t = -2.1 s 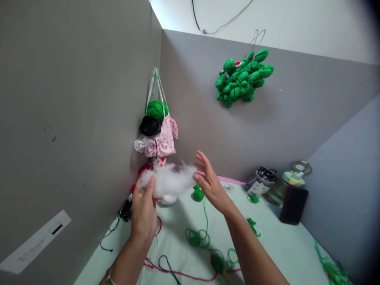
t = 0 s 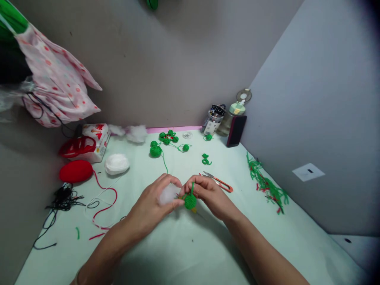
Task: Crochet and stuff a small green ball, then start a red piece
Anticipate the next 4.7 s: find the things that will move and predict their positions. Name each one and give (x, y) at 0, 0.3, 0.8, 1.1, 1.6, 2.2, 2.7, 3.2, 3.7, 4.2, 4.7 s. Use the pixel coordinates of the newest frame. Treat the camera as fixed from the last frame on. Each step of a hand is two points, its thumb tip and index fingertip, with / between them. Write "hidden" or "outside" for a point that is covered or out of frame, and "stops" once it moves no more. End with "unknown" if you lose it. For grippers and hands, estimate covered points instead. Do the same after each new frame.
white fiber stuffing wad: (169, 194) (175, 201) (173, 200) (177, 202) (161, 196) (168, 199) (173, 202) (163, 188) (189, 196) (176, 198) (182, 201)
small green crochet ball in progress: (190, 201) (196, 195) (193, 196) (194, 195) (180, 184) (187, 184) (187, 186) (184, 192) (187, 207) (190, 186) (187, 188)
left hand: (185, 201)/(183, 191) (192, 208)/(186, 194) (186, 193)/(188, 196) (190, 197)/(191, 196) (177, 182)/(177, 185) (184, 182)/(181, 180) (185, 184)/(181, 188) (157, 166)/(164, 164) (187, 192)/(199, 191) (173, 176)/(173, 191) (183, 195)/(184, 191)
right hand: (189, 184)/(187, 193) (191, 179)/(190, 188) (191, 180)/(188, 189) (188, 182)/(186, 190) (191, 180)/(185, 190) (200, 182)/(198, 166) (209, 176)/(211, 186) (183, 194)/(194, 207) (189, 205)/(195, 212) (190, 187)/(199, 199) (191, 193)/(194, 205)

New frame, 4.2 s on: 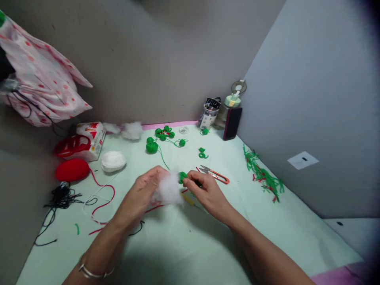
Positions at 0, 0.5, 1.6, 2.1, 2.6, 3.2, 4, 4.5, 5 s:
white fiber stuffing wad: (169, 189) (176, 193) (175, 197) (179, 199) (171, 199) (173, 200) (170, 191) (173, 193) (170, 195)
small green crochet ball in progress: (183, 177) (181, 180) (181, 180) (184, 179) (176, 184) (178, 185) (178, 184) (181, 182) (179, 185)
left hand: (165, 168)/(167, 184) (177, 187)/(178, 183) (180, 185)/(173, 184) (183, 183)/(181, 186) (181, 182)/(172, 182) (181, 184)/(172, 184) (180, 187)/(171, 184) (184, 182)/(175, 183) (181, 185)/(175, 185)
right hand: (184, 179)/(194, 190) (185, 185)/(189, 196) (185, 191)/(189, 197) (187, 184)/(199, 191) (183, 201)/(184, 199) (187, 200)/(188, 200) (184, 201)/(188, 201) (185, 190)/(195, 195) (183, 192)/(191, 200)

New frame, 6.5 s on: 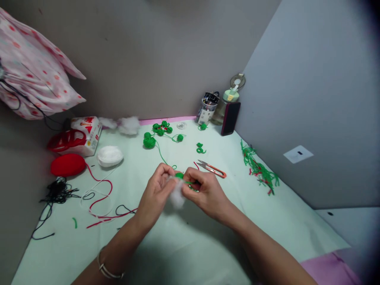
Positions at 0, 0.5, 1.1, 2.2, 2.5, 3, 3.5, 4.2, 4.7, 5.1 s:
white fiber stuffing wad: (176, 195) (166, 185) (181, 193) (174, 197) (181, 187) (172, 185) (172, 192) (180, 187) (171, 184) (180, 190)
right hand: (184, 186)/(192, 190) (181, 195)/(188, 197) (185, 177)/(191, 187) (182, 195)/(184, 197) (187, 179)/(199, 187) (178, 182)/(188, 189) (182, 191)/(187, 192) (184, 176)/(195, 183) (178, 180)/(188, 188) (183, 177)/(189, 187)

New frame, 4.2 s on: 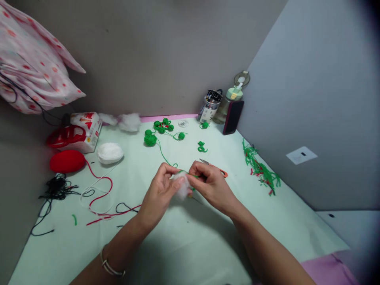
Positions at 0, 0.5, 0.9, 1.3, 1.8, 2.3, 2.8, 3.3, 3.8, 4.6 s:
white fiber stuffing wad: (182, 186) (172, 183) (182, 189) (180, 184) (183, 186) (186, 188) (179, 189) (179, 183) (181, 194) hidden
small green crochet ball in progress: (183, 172) (177, 173) (178, 173) (178, 173) (174, 176) (179, 174) (178, 176) (176, 172) (178, 180) (175, 178)
right hand: (186, 175)/(197, 182) (180, 179)/(190, 187) (185, 177)/(191, 186) (183, 178)/(195, 186) (181, 192)/(189, 195) (186, 175)/(192, 184) (186, 179)/(193, 187) (183, 179)/(186, 185) (183, 190)/(188, 196) (180, 184)/(186, 195)

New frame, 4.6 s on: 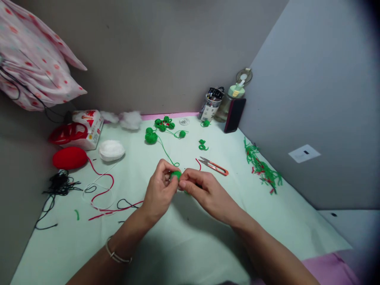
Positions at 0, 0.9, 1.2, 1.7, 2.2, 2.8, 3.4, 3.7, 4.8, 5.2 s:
white fiber stuffing wad: hidden (180, 179) (181, 181) (180, 177) (181, 177) (182, 176) (179, 177) (180, 178) (175, 172) (167, 173)
small green crochet ball in progress: (176, 175) (179, 172) (181, 171) (179, 171) (174, 174) (177, 170) (177, 169) (177, 169) (175, 166) (172, 169)
left hand: (184, 175)/(176, 172) (182, 171)/(178, 176) (186, 174)/(179, 174) (187, 175)/(177, 169) (182, 176)/(174, 171) (184, 172)/(178, 169) (185, 177)/(180, 166) (183, 173)/(182, 166) (182, 168)/(179, 162) (177, 167)/(179, 165)
right hand: (180, 181)/(187, 192) (183, 177)/(190, 184) (185, 176)/(187, 187) (182, 174)/(192, 183) (182, 182)/(185, 192) (183, 172)/(189, 183) (178, 170)/(188, 181) (181, 171)/(188, 184) (176, 172)/(184, 185) (171, 186)/(175, 199)

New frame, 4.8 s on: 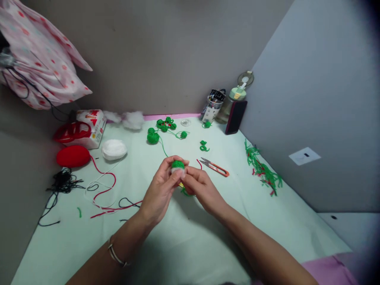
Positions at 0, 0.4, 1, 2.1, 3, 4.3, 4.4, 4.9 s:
white fiber stuffing wad: (178, 172) (169, 172) (110, 152) (170, 172) (173, 172) (174, 176) (176, 178) (182, 179)
small green crochet ball in progress: (178, 165) (174, 169) (119, 150) (172, 165) (174, 166) (177, 169) (179, 170) (180, 169)
yellow crochet hook: (182, 187) hidden hidden (201, 196) (204, 188) (190, 173) (191, 173) (197, 170)
left hand: (184, 168)/(181, 162) (179, 167)/(181, 165) (121, 150)/(130, 146) (174, 170)/(177, 162) (175, 168)/(178, 165) (182, 172)/(182, 166) (185, 176)/(184, 167) (184, 172)/(185, 160)
right hand: (178, 172)/(186, 185) (173, 185)/(177, 198) (180, 179)/(177, 181) (182, 178)/(178, 186) (185, 173)/(186, 181) (180, 173)/(185, 178) (177, 174)/(186, 177) (183, 170)/(191, 173)

